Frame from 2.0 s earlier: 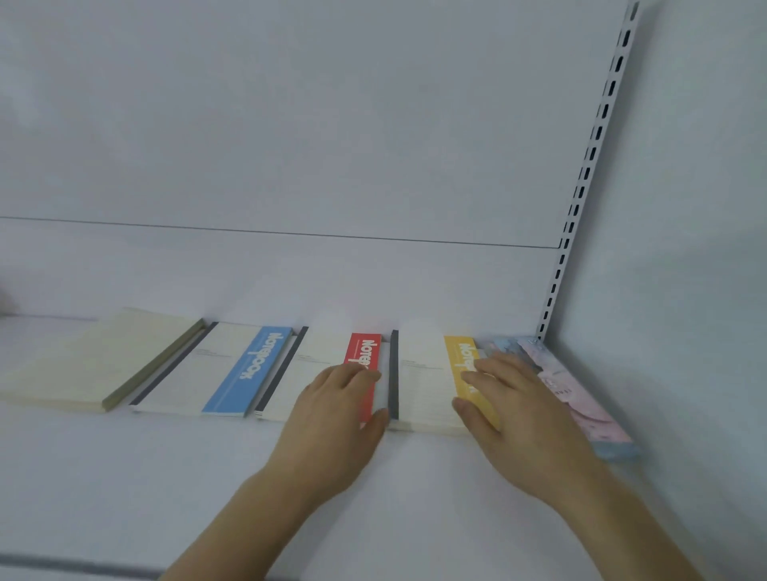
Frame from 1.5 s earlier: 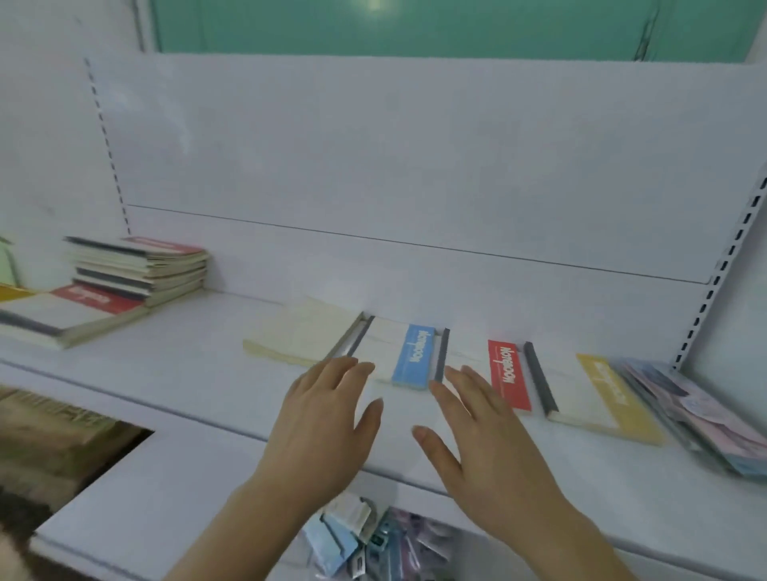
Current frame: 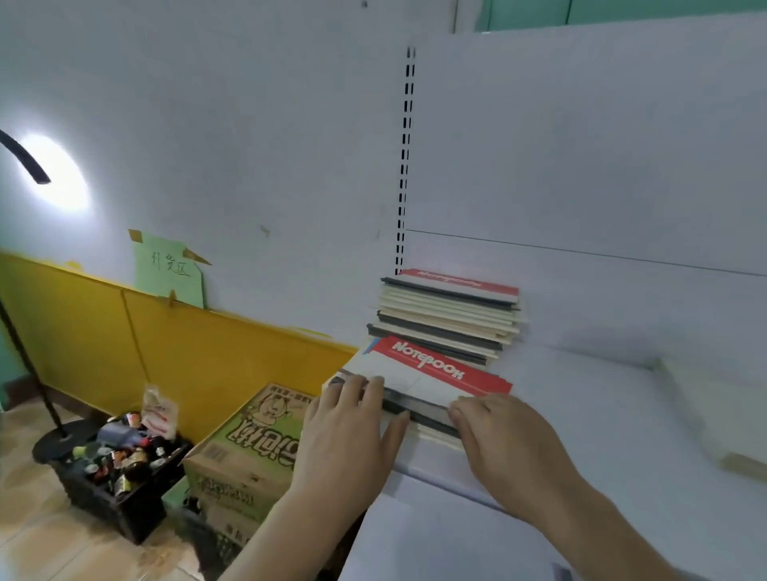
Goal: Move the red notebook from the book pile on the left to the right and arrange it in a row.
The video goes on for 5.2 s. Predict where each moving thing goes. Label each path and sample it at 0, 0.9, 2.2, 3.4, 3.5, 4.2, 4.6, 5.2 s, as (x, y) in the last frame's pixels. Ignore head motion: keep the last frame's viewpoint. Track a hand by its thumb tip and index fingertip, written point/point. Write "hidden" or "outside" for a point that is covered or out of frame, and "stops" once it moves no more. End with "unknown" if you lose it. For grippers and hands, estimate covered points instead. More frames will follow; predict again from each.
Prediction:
white notebook with red stripe: (419, 376) (346, 348) hidden hidden hidden hidden hidden hidden
white notebook with red stripe: hidden (462, 398) (538, 410) outside outside outside outside outside
left hand: (404, 405)/(381, 367) (317, 347)/(324, 312) (476, 396)/(465, 344) outside outside outside outside outside
right hand: (461, 421)/(462, 436) (449, 426)/(446, 424) (513, 553)/(608, 449) outside outside outside outside outside

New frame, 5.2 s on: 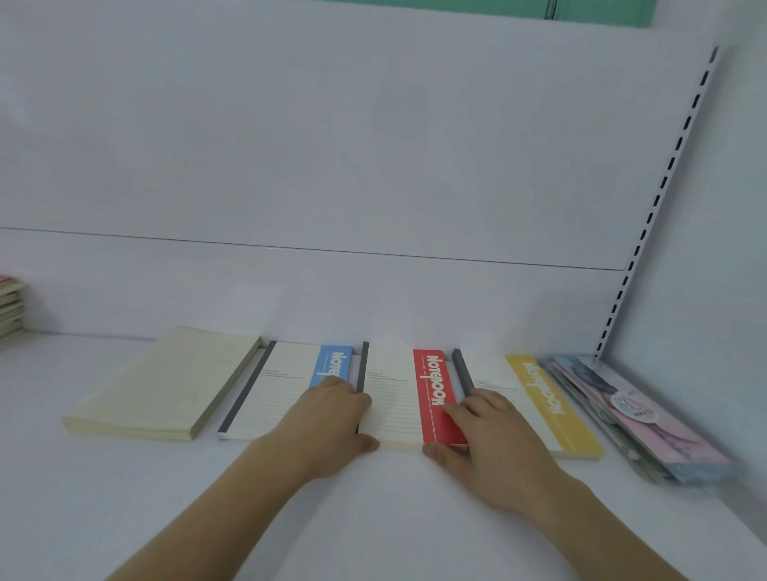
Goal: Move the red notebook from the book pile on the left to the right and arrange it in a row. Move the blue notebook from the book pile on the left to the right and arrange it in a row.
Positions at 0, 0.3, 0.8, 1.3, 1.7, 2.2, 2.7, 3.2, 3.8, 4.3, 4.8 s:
left hand: (379, 435)/(361, 415) (374, 420)/(363, 369) (139, 481)/(136, 420) outside outside outside outside outside outside outside outside
right hand: (424, 440)/(438, 400) (425, 439)/(432, 394) (171, 529)/(217, 430) outside outside outside outside outside outside outside outside

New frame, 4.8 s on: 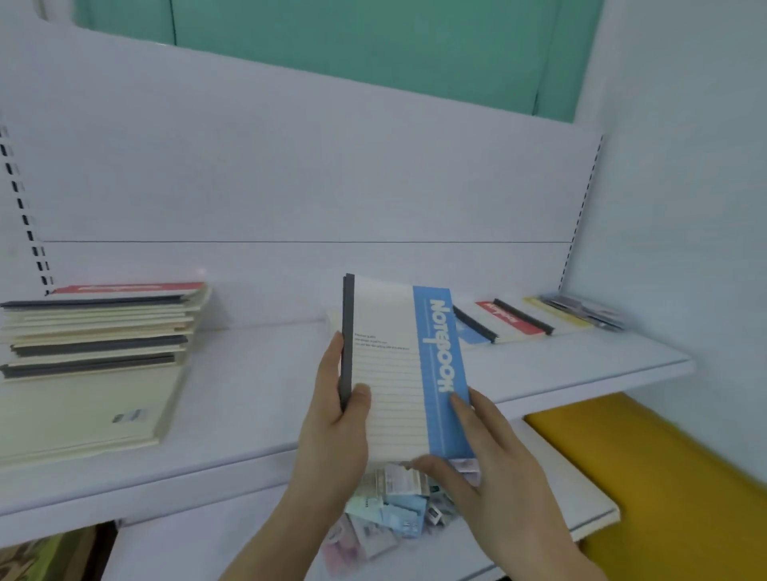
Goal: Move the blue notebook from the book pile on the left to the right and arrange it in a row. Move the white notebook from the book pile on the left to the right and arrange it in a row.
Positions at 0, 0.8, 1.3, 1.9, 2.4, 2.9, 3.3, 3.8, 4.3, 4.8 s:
white notebook with blue stripe: (403, 369) (484, 334) (447, 331) (441, 331) (439, 332) (437, 332) (438, 326) stops
cream white notebook: (84, 413) (84, 413) (84, 413) (84, 413) (84, 413) (84, 413) (84, 413) (84, 413) (84, 413) (111, 408)
left hand: (355, 385)/(348, 330) (500, 366)/(467, 321) (465, 346)/(436, 345) (455, 344)/(429, 338) (448, 343)/(428, 335) (451, 343)/(431, 340) (459, 337)/(434, 319) (398, 354)/(367, 343) (156, 440)/(123, 413) (73, 442)/(58, 409)
right hand: (420, 461)/(446, 385) (523, 361)/(515, 329) (487, 333)/(473, 327) (481, 338)/(472, 333) (477, 337)/(467, 322) (479, 338)/(468, 323) (480, 337)/(468, 318) (435, 360)/(408, 337) (209, 441)/(201, 390) (100, 427)/(110, 418)

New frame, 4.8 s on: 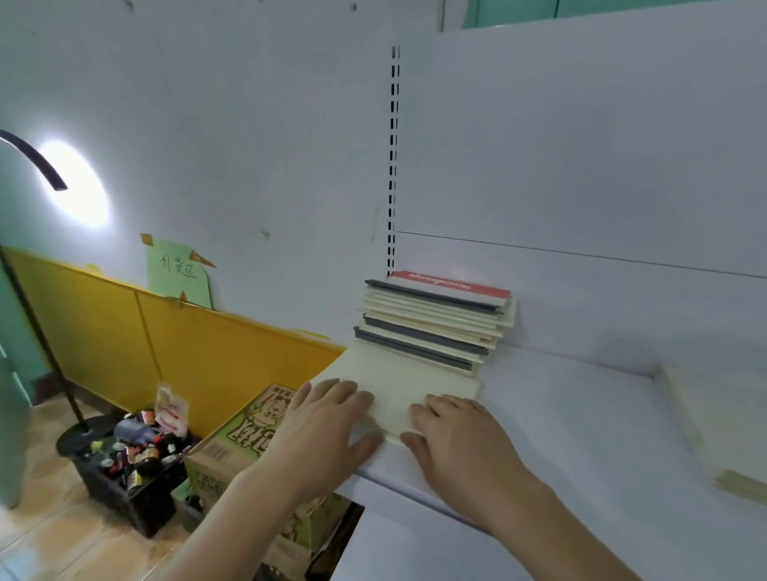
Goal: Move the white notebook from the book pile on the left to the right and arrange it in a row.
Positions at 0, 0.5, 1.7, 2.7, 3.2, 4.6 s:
cream white notebook: (401, 386) (428, 353) (370, 330) hidden hidden hidden
cream white notebook: hidden (359, 405) (425, 369) (604, 446) outside outside
left hand: (382, 425)/(376, 384) (350, 350)/(307, 284) (296, 329)/(296, 303) (545, 410)/(550, 385) (747, 411)/(713, 375) (766, 490)/(717, 397)
right hand: (404, 424)/(410, 413) (450, 360)/(440, 352) (502, 376)/(498, 368) (722, 543)/(679, 479) outside outside

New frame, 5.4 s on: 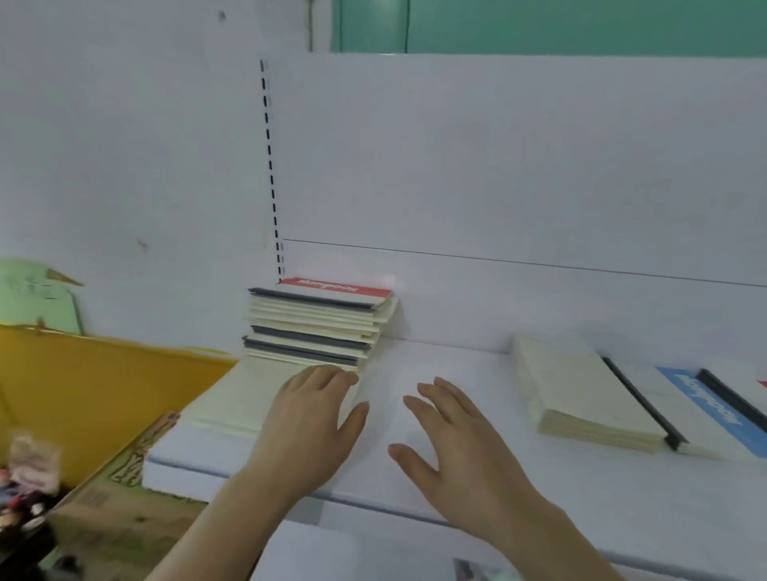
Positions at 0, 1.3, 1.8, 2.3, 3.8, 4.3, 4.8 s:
cream white notebook: (258, 395) (248, 379) (219, 381) (257, 381) hidden hidden hidden
cream white notebook: hidden (311, 418) (290, 397) (253, 349) (619, 355) (581, 375) (583, 377)
left hand: (367, 401)/(357, 376) (174, 392)/(183, 342) (139, 395)/(147, 346) (205, 387)/(203, 337) (570, 350)/(574, 330) (533, 367)/(536, 377) (559, 374)/(529, 351)
right hand: (393, 438)/(401, 384) (319, 435)/(324, 401) (311, 412)/(310, 415) (256, 416)/(281, 390) (639, 409)/(652, 352) (604, 417)/(610, 378) (601, 422)/(615, 404)

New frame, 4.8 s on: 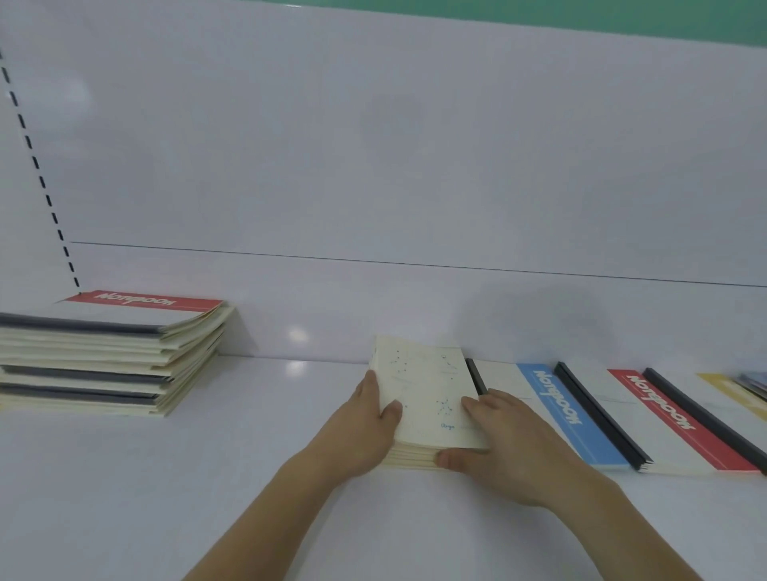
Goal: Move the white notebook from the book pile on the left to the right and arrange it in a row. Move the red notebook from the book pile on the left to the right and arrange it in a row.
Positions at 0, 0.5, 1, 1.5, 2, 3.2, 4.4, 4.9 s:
white notebook with red stripe: (120, 310) (120, 310) (120, 310) (103, 313) (79, 286) (71, 306) hidden hidden
white notebook with red stripe: hidden hidden hidden hidden outside (7, 287) outside outside
left hand: (398, 393)/(378, 365) (377, 378)/(358, 339) (131, 380)/(121, 342) (43, 357)/(55, 327) outside outside (694, 494)/(686, 420) outside/(704, 417)
right hand: (432, 451)/(460, 420) (425, 419)/(441, 364) (166, 374)/(192, 322) (130, 327)/(147, 345) (14, 374)/(60, 339) outside outside outside

